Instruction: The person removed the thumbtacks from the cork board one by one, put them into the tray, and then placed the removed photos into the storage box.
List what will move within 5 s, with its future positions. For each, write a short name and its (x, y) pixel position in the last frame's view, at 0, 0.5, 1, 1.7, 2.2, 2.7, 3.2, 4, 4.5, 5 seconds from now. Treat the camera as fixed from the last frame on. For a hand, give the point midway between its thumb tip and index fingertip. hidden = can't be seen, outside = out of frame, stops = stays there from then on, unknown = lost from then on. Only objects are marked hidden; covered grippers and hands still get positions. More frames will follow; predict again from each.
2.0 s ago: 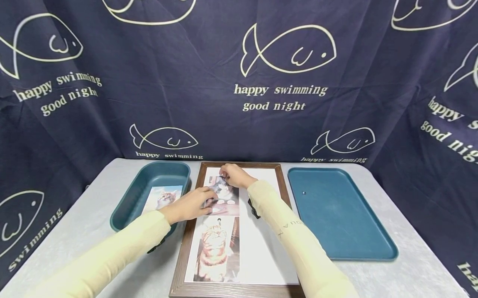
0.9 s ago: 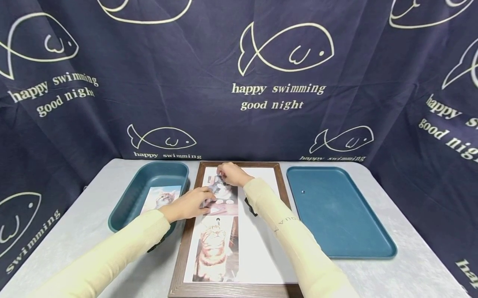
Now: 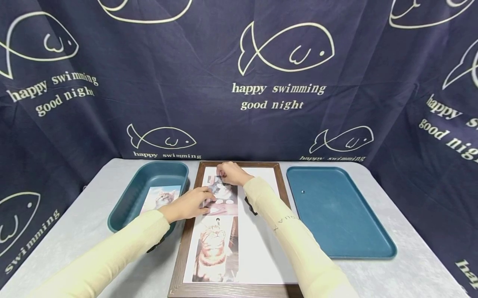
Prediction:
small dark thumbtack: (223, 175) (222, 176) (222, 176) (222, 176) (222, 175) (224, 174) (230, 174) (246, 176) (262, 175) (279, 173)
right hand: (225, 177) (224, 177) (224, 177) (224, 177) (224, 176) (226, 175) (232, 176) (249, 178) (264, 176) (282, 175)

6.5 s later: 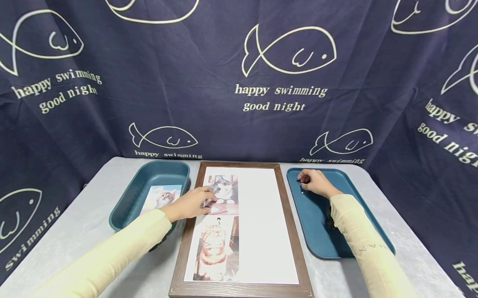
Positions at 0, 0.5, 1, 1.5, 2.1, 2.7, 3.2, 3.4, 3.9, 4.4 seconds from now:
right hand: (306, 183) (304, 181) (297, 179) (283, 179) (269, 180) (257, 180) (248, 179) (246, 179) (243, 177) (239, 178)

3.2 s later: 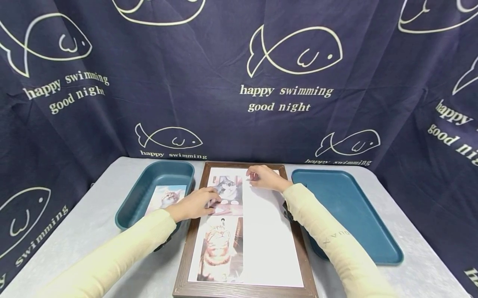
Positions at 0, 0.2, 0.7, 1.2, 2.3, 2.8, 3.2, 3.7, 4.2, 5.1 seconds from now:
left hand: (223, 207) (223, 208) (223, 207) (223, 207) (220, 200) (208, 190) (196, 185) (174, 178) (155, 177) (137, 182)
right hand: (253, 180) (251, 180) (247, 178) (244, 179) (243, 180) (243, 179) stops

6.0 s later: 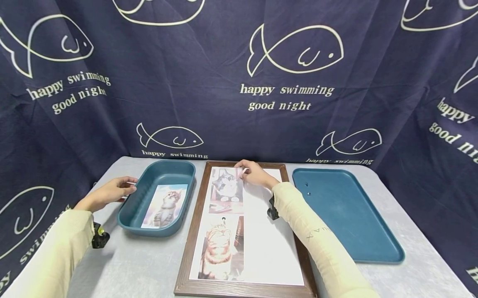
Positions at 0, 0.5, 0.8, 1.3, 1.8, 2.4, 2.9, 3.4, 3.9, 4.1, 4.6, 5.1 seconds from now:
gray and white cat photo: (227, 190) (226, 186) (226, 184) (221, 183) (206, 186) (189, 192) (178, 190) (169, 188) (167, 192) (167, 194) (166, 198) (167, 199)
right hand: (243, 172) (241, 167) (242, 165) (236, 163) (221, 166) (205, 170) (195, 169) (189, 168) (183, 172) (183, 173) (185, 175) (186, 177)

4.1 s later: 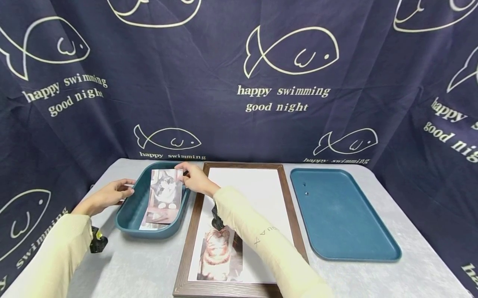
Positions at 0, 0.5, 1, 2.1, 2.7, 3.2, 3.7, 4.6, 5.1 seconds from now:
gray and white cat photo: (165, 195) (164, 199) (164, 201) (164, 206) stops
left hand: (139, 189) (139, 189) (139, 189) (138, 188) (138, 183) (144, 178) (160, 181) (185, 194) (194, 204)
right hand: (180, 174) (182, 176) (184, 178) (193, 177) (207, 178) (217, 183) (222, 190) (227, 207) (228, 214)

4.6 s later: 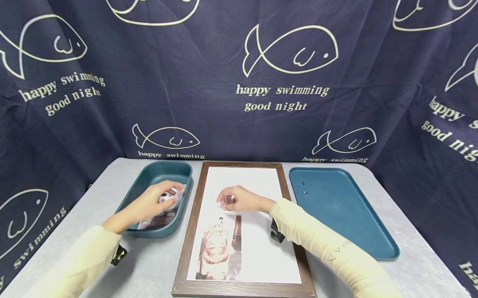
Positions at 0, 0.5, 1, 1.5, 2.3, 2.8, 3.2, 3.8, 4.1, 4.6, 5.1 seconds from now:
left hand: (184, 193) (193, 203) (199, 212) (204, 220) (211, 237) (214, 244) stops
right hand: (226, 206) (227, 213) (226, 217) (225, 218) stops

